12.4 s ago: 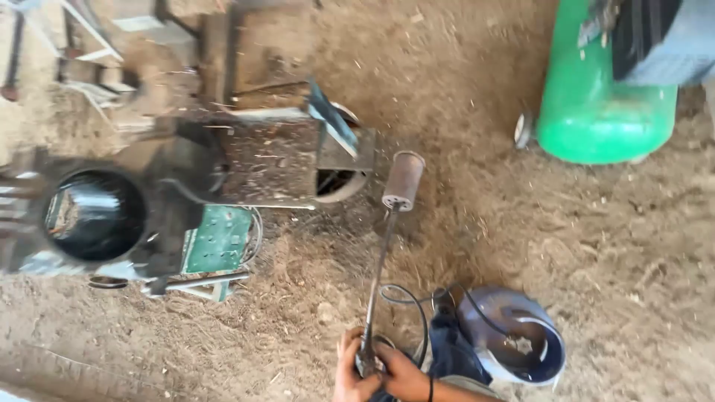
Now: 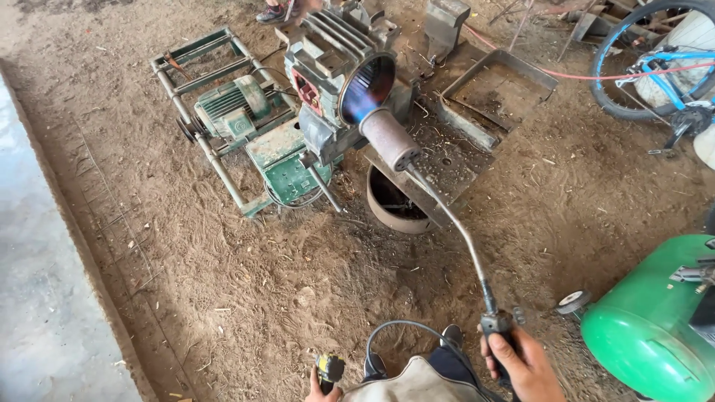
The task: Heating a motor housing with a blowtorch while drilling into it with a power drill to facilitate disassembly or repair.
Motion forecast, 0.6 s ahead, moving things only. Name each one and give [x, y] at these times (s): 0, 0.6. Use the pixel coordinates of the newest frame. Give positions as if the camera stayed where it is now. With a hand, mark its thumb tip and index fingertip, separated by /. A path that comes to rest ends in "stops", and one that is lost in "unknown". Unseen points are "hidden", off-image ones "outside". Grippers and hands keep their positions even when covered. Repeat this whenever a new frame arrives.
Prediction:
long-necked gas blowtorch: [449, 213] [456, 201]
yellow and black cordless drill: [328, 371] [370, 332]
left hand: [338, 388]/[313, 364] [377, 358]/[370, 333]
right hand: [491, 338]/[476, 334] [517, 305]/[511, 323]

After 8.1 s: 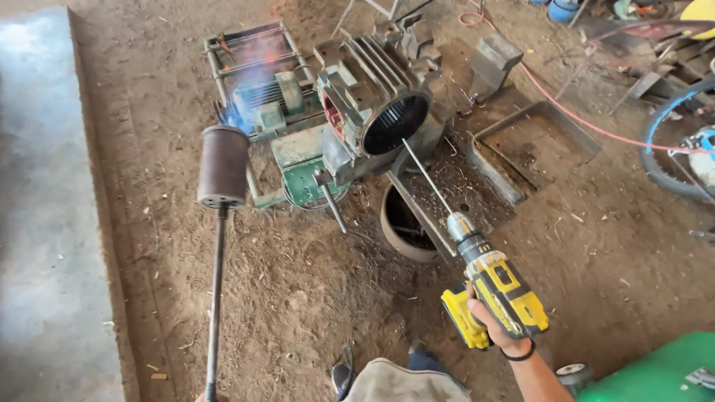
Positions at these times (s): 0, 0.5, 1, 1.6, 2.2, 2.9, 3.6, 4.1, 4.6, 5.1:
long-necked gas blowtorch: hidden hidden hidden [266, 276] [282, 276] [327, 290] [360, 267] [376, 248] [382, 239] [403, 234]
yellow and black cordless drill: [495, 288] [492, 268] [461, 226] [463, 223] [468, 221] [451, 210] [467, 248] [456, 245] [455, 233] [456, 229]
right hand: [469, 305]/[467, 290] [465, 281]/[461, 271] [440, 245]/[440, 240] [442, 242]/[446, 237] [439, 240]/[447, 236] [429, 228]/[433, 225] [443, 262]/[442, 255] [439, 258]/[434, 245] [435, 254]/[432, 240] [437, 245]/[437, 237]

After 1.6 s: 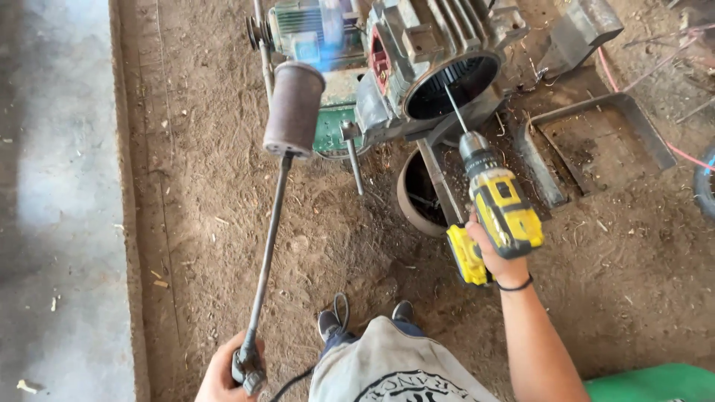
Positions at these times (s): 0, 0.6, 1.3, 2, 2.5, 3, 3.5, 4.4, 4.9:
long-necked gas blowtorch: [274, 219] [291, 222] [334, 245] [374, 231] [396, 216] [406, 208] [431, 209] [294, 234] [308, 229]
yellow and black cordless drill: [498, 209] [505, 209] [487, 190] [493, 235] [480, 227] [482, 214] [486, 211] [502, 214] [506, 226]
left hand: [268, 376]/[259, 337] [261, 386]/[256, 336] [281, 393]/[274, 389] [331, 384]/[333, 349] [370, 367]/[374, 341] [387, 357]/[387, 338] [411, 367]/[402, 352] [280, 398]/[269, 387] [265, 399]/[266, 347]
right hand: [469, 224]/[474, 219] [467, 221]/[477, 220] [457, 205]/[462, 202] [463, 243]/[463, 236] [458, 237]/[457, 222] [454, 231]/[455, 216] [461, 225]/[463, 216] [471, 227]/[475, 230] [477, 237]/[482, 231]

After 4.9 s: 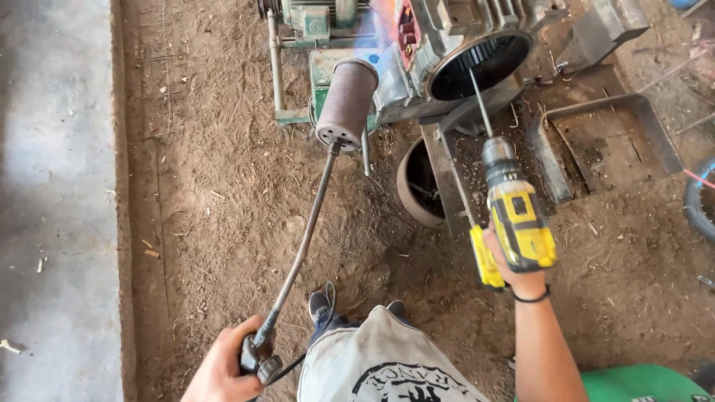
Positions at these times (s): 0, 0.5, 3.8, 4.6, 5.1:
long-necked gas blowtorch: [316, 210] [308, 211] [363, 227] [406, 214] [410, 217]
yellow and black cordless drill: [515, 221] [510, 194] [499, 231] [513, 259] [522, 260]
left hand: [264, 375]/[267, 325] [272, 374]/[274, 329] [307, 360]/[305, 361] [346, 360]/[358, 336] [345, 365]/[350, 348]
right hand: [485, 230]/[490, 225] [477, 208]/[482, 206] [483, 229]/[493, 231] [492, 245]/[503, 250] [493, 250]/[505, 255]

